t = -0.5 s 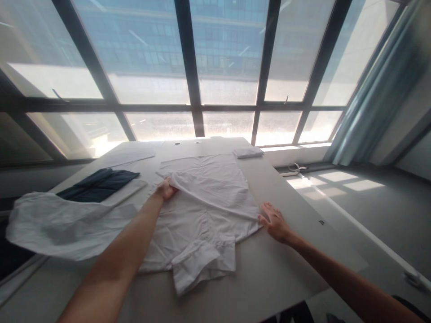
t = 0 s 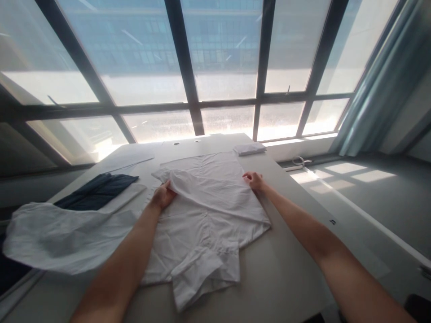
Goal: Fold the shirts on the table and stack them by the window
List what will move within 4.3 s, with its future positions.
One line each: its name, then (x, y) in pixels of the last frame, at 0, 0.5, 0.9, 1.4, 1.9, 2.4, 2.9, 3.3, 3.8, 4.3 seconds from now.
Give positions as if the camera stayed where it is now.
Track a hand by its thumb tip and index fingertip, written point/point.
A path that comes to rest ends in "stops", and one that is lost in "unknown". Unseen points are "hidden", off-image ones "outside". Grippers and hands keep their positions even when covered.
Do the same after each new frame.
right hand: (245, 178)/(242, 178) (245, 178)/(244, 177) (245, 182)/(245, 178) (249, 178)/(245, 174) (249, 192)/(251, 183) (248, 195)/(243, 184) (252, 189)/(246, 183) (255, 187)/(248, 183) (249, 191)/(245, 182) (255, 188)/(250, 179)

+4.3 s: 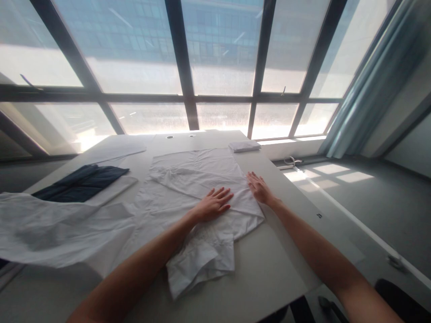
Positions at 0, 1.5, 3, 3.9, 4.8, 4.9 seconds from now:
left hand: (230, 206)/(235, 194) (188, 179)/(192, 176) (210, 193)/(216, 181) (209, 187)/(213, 180) stops
right hand: (249, 184)/(245, 175) (244, 196)/(242, 186) (205, 188)/(206, 177) (246, 174)/(247, 171) (236, 188)/(235, 179) (236, 188)/(235, 179)

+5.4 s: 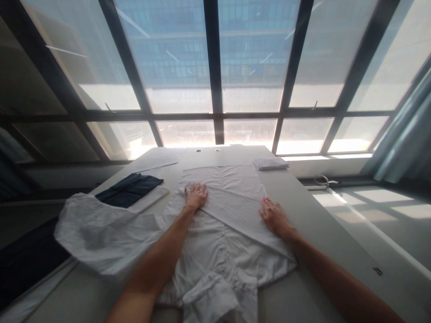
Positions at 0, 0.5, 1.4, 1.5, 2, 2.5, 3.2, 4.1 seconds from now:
left hand: (207, 191)/(205, 185) (224, 199)/(225, 190) (224, 197)/(224, 189) (224, 197)/(224, 189) (248, 214)/(250, 202) (241, 210)/(242, 199) (207, 189)/(206, 182) (222, 195)/(220, 186)
right hand: (262, 211)/(260, 200) (250, 228)/(244, 214) (254, 214)/(251, 202) (258, 210)/(255, 198) (266, 200)/(263, 193) (253, 212)/(253, 201) stops

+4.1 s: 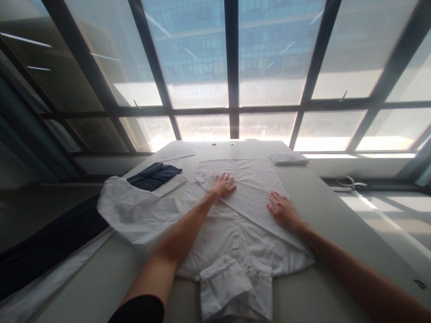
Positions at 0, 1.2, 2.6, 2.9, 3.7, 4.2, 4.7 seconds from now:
right hand: (269, 204)/(269, 194) (289, 191)/(285, 187) (263, 206)/(262, 194) (263, 206)/(263, 196) stops

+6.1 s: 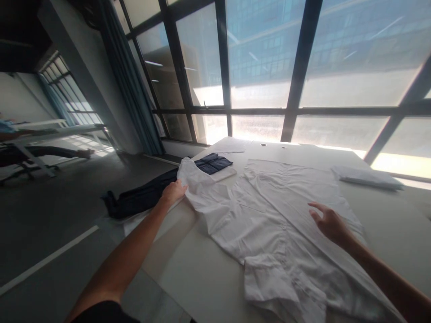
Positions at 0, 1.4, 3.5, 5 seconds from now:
white long-sleeved shirt: (275, 220) (283, 219) stops
left hand: (186, 187)/(183, 184) (269, 228)/(281, 224) (238, 211)/(244, 208) (235, 185)/(238, 188)
right hand: (311, 210)/(307, 204) (279, 202)/(272, 195) (321, 176)/(324, 174) (326, 187)/(333, 181)

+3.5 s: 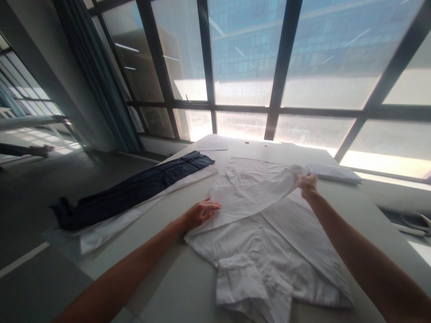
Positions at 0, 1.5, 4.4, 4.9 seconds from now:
left hand: (215, 213)/(222, 210) (215, 186)/(218, 189) (192, 231)/(205, 222) (217, 188)/(220, 186)
right hand: (296, 174)/(298, 173) (300, 184)/(306, 179) (309, 189)/(312, 192) (310, 192)/(311, 194)

